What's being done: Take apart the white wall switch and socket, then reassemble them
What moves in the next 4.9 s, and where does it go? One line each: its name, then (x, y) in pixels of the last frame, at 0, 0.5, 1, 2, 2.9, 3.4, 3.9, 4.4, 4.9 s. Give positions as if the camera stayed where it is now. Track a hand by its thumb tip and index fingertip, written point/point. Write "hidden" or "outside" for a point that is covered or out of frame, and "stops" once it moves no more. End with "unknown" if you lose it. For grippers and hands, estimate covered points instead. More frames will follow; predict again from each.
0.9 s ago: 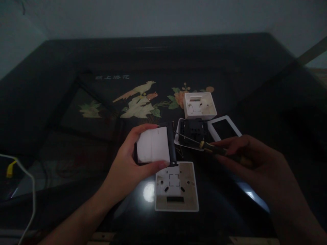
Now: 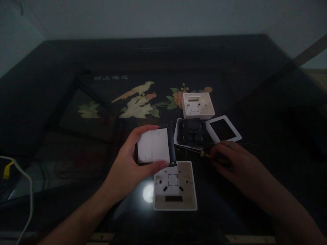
dark gray switch body: (158, 144) (165, 155) (166, 168) (165, 147) (258, 143) (273, 153) (219, 161) (212, 163) (213, 163)
white rocker plate: (161, 146) (171, 156) (189, 164) hidden (162, 133) stops
white rocker plate: (145, 147) (154, 156) (156, 163) (155, 150) (251, 137) (272, 153) (210, 161) (204, 163) (205, 164)
yellow and black screwdriver: (211, 156) hidden hidden hidden hidden hidden (124, 134) (132, 141) (140, 149)
left hand: (167, 159)/(156, 130) (172, 170)/(167, 138) (169, 164)/(168, 141) (165, 166)/(146, 120) (218, 166)/(223, 162) (226, 151)/(240, 144) (114, 122)/(93, 111) unknown
right hand: (216, 159)/(211, 160) (196, 169)/(192, 153) (191, 176)/(189, 157) (188, 142)/(178, 129) (278, 133)/(257, 121) (257, 154)/(267, 134) (212, 159)/(213, 144) (205, 162)/(208, 148) (204, 163)/(211, 149)

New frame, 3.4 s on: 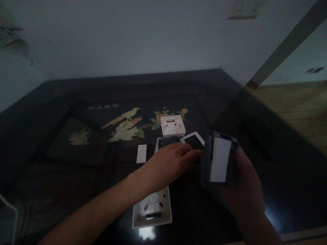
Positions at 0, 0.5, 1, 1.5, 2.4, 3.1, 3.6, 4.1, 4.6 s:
dark gray switch body: (221, 160) (182, 171) (179, 174) (179, 174) (184, 171) (184, 169) (180, 174) (178, 175) (181, 164)
white rocker plate: (220, 160) (176, 172) (173, 175) (174, 175) (179, 173) (178, 171) (173, 175) (166, 180) (129, 151)
yellow and black screwdriver: hidden (105, 157) (110, 162) (115, 167) (105, 160) (118, 174) (124, 172) stops
left hand: (190, 162)/(199, 155) (98, 149)/(82, 143) unknown
right hand: (212, 162)/(215, 146) (174, 170)/(180, 157) (172, 174)/(178, 161) (171, 175)/(179, 162) (178, 172)/(184, 159) (177, 170)/(183, 157) (171, 174)/(179, 161) (170, 174)/(173, 163) (185, 157)/(182, 150)

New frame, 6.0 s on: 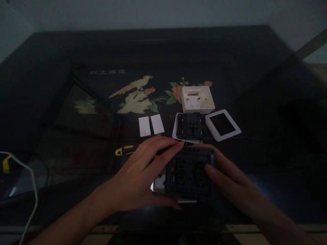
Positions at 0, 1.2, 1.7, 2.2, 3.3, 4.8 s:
dark gray switch body: (191, 173) (180, 181) (174, 179) stops
white square mounting box: (165, 184) (173, 190) (172, 182) (174, 182) stops
left hand: (181, 202)/(186, 143) (174, 207)/(173, 152) (165, 197)/(170, 156) (163, 197)/(170, 156) (164, 195)/(174, 162) (161, 193)/(175, 164)
right hand: (201, 165)/(186, 148) (194, 207)/(191, 167) (187, 197)/(183, 171) (191, 196)/(180, 170) (191, 198)/(184, 173) (192, 152)/(181, 147)

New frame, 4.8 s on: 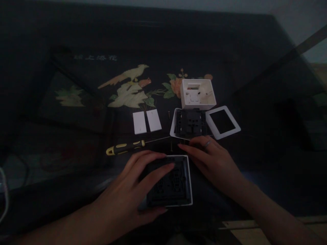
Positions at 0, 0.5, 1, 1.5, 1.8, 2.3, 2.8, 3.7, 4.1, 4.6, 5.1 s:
dark gray switch body: (169, 181) (169, 181) (168, 181) (168, 181) (170, 174) stops
white square mounting box: (171, 181) (171, 182) (170, 182) (169, 182) (171, 175) stops
small metal screw: (171, 146) (171, 146) (180, 149) (193, 153) (204, 156) (202, 161) (196, 164) stops
left hand: (157, 194)/(173, 165) (159, 198)/(174, 167) (161, 199)/(174, 166) (162, 196)/(175, 166) (165, 190)/(173, 160) (161, 190)/(169, 157) (165, 193)/(171, 163) (165, 197)/(162, 144) (168, 196)/(166, 146) (168, 195)/(168, 150) (168, 194)/(169, 152)
right hand: (191, 151)/(179, 146) (183, 143)/(172, 142) (168, 141)/(168, 138) (163, 139)/(162, 141) (200, 145)/(204, 142) (197, 164)/(200, 159) (192, 167)/(194, 163) (197, 161)/(197, 161) (194, 164)/(197, 163) (194, 164)/(196, 163) (198, 163)/(195, 164)

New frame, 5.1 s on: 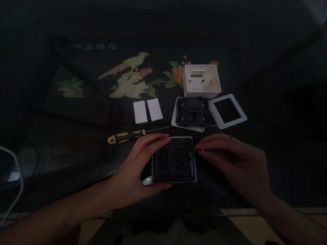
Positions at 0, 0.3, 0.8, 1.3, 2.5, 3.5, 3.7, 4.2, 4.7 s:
small metal screw: (200, 150) (190, 154) (187, 156) (184, 157) (187, 160) (189, 158) (189, 159) (189, 158) hidden
right hand: (200, 151)/(196, 151) (198, 155)/(191, 158) (198, 157)/(188, 162) (194, 159)/(187, 162) (193, 157)/(188, 160) (193, 155)/(192, 158) (194, 154)/(192, 158) (190, 157)/(192, 157) (174, 137)/(168, 140)

